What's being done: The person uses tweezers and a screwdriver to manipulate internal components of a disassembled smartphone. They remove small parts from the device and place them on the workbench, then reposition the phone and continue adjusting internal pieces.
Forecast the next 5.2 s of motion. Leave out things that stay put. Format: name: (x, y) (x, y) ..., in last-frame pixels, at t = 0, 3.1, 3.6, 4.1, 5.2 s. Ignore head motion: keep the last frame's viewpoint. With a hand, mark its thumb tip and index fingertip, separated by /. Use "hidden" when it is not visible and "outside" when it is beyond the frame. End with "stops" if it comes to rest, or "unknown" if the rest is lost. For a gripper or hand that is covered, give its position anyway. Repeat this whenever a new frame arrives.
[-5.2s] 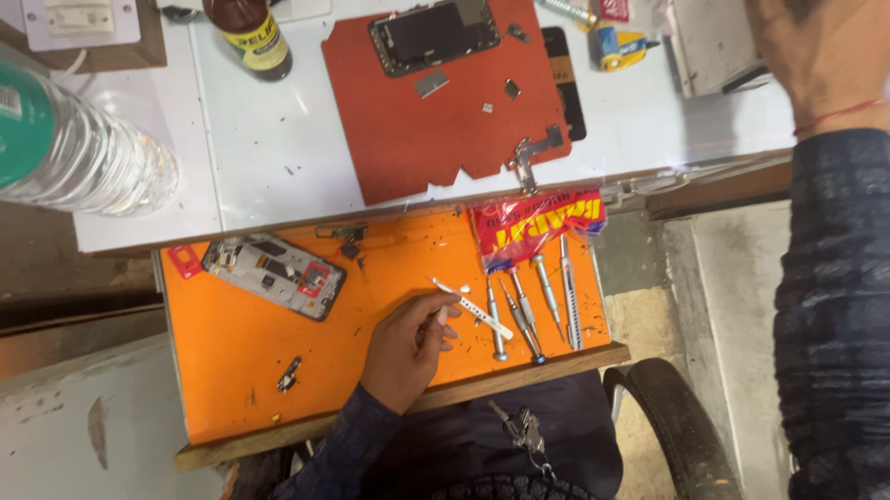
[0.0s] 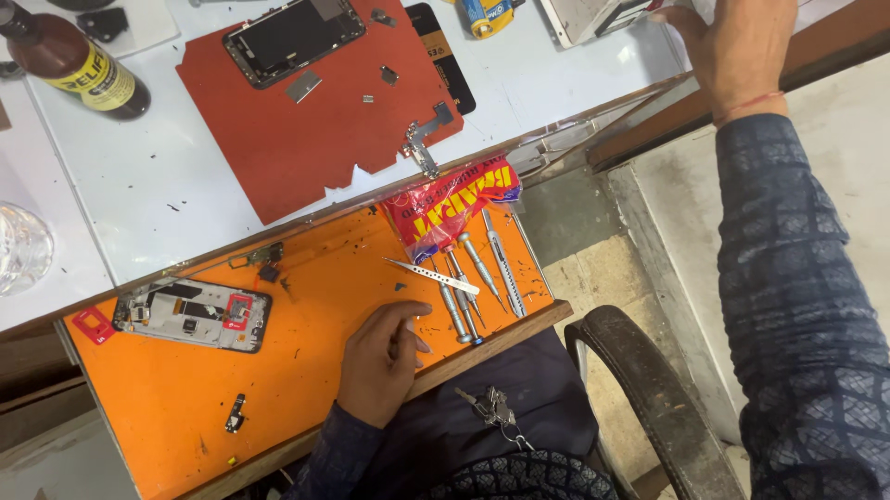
left hand: (410, 323)/(424, 309) (381, 355)/(392, 335) (383, 352)/(393, 330) (392, 352)/(400, 325) (412, 329)/(425, 311)

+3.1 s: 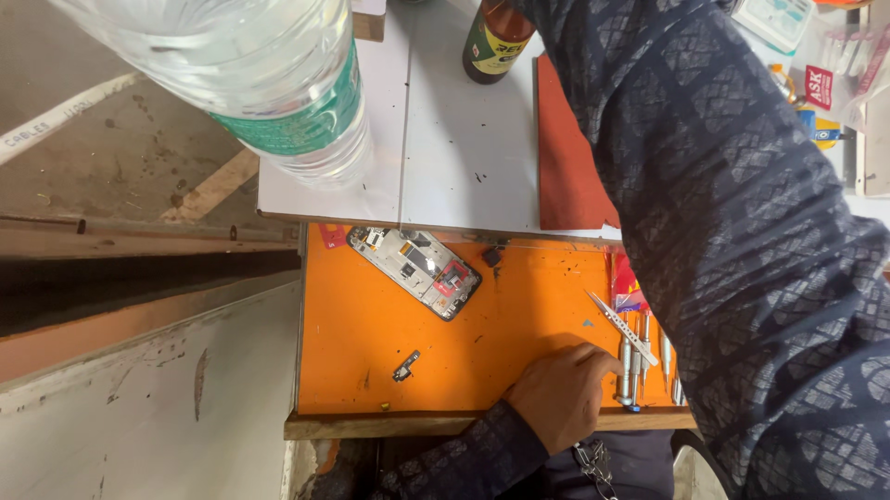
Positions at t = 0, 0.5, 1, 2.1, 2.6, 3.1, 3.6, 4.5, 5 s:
opened white-edged smartphone with black battery: hidden hidden outside outside outside (713, 408) (631, 433) (642, 453) (636, 453)
perforated metal tweezers: (624, 329) (624, 329) (624, 329) (624, 329) (624, 329) (624, 329) (621, 333) (782, 386) (709, 426)
left hand: (598, 386)/(611, 372) (597, 383)/(611, 367) (609, 389)/(631, 369) (636, 377)/(652, 365) (622, 351)/(625, 330) (557, 335)/(601, 301) (523, 348)/(575, 319) (571, 363)/(642, 350) (566, 366)/(636, 353)

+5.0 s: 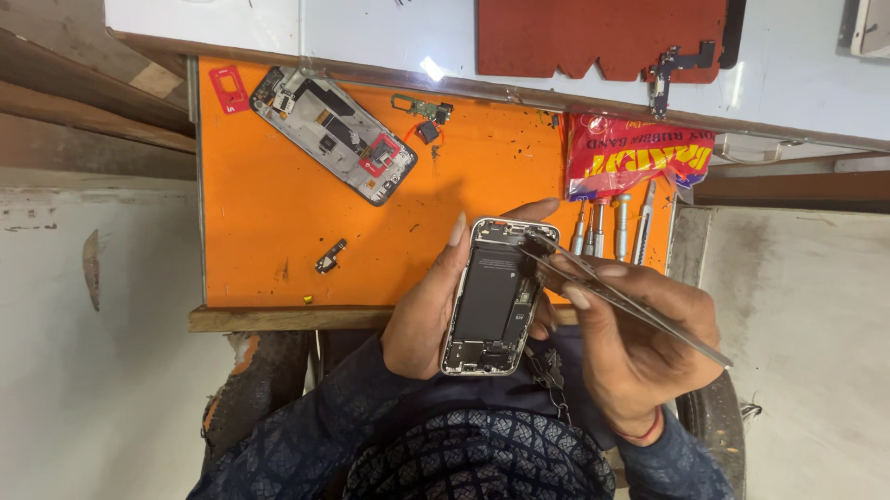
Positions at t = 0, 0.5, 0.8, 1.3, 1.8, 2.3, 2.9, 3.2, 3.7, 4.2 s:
opened white-edged smartphone with black battery: (498, 297) (492, 292) (492, 295) (490, 308) (487, 318) (484, 301) (495, 302) stops
perforated metal tweezers: (633, 308) (616, 314) (598, 322) (591, 321) (600, 316) (571, 276) (544, 274) stops
left hand: (452, 218)/(547, 213) (452, 217)/(545, 216) (449, 219)/(540, 216) (452, 217)/(546, 221) (458, 222)/(548, 233) (447, 215)/(537, 222) stops
right hand: (590, 289)/(625, 276) (562, 286)/(599, 274) (550, 288)/(571, 278) (543, 305)/(553, 287) (543, 309)/(555, 291) (573, 290)/(593, 251) (547, 281)/(560, 263) (542, 279)/(556, 260) stops

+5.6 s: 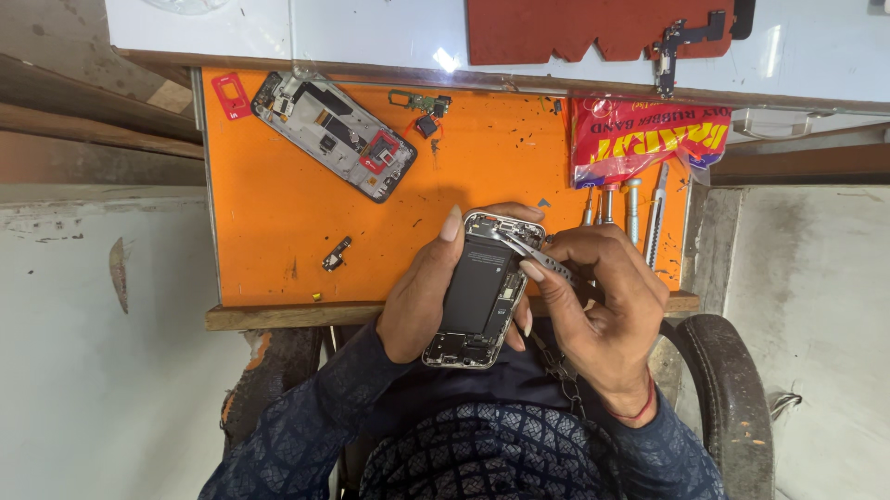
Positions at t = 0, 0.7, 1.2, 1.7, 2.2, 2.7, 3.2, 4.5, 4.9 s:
perforated metal tweezers: (547, 261) (544, 263) (538, 261) (536, 258) (536, 255) (537, 257) (539, 258) (623, 259) (642, 269)
right hand: (533, 262)/(555, 255) (527, 263)/(545, 254) (524, 261)/(539, 252) (529, 260)/(543, 247) (527, 257)/(540, 245) (525, 259)/(542, 248) (523, 260)/(545, 249) (629, 243)/(624, 219) (598, 261)/(593, 238)

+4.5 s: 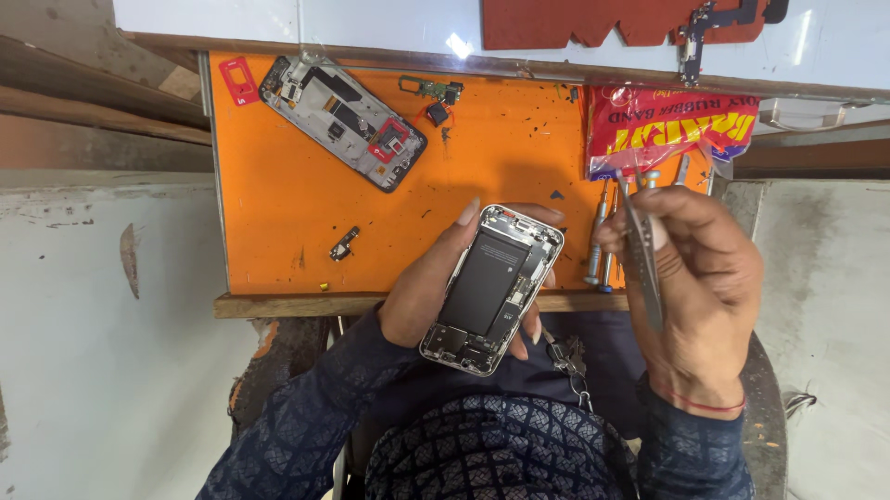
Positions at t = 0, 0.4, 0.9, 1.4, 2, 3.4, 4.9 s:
opened white-edged smartphone with black battery: (492, 290) (493, 284) (504, 274) (504, 277) (510, 255) (517, 259) (516, 260)
perforated metal tweezers: (642, 253) (662, 263) (562, 300) (542, 305) (508, 320) (504, 316) (498, 314)
left hand: (466, 196)/(555, 216) (469, 197)/(552, 211) (453, 198)/(529, 174) (451, 206)/(527, 177) (453, 239)/(501, 159) (453, 240)/(514, 171) (453, 245)/(517, 191)
right hand: (649, 236)/(645, 210) (616, 254)/(611, 230) (531, 277)/(540, 244) (509, 280)/(522, 249) (481, 313)/(482, 288) (494, 319)/(483, 289) (486, 322)/(479, 296)

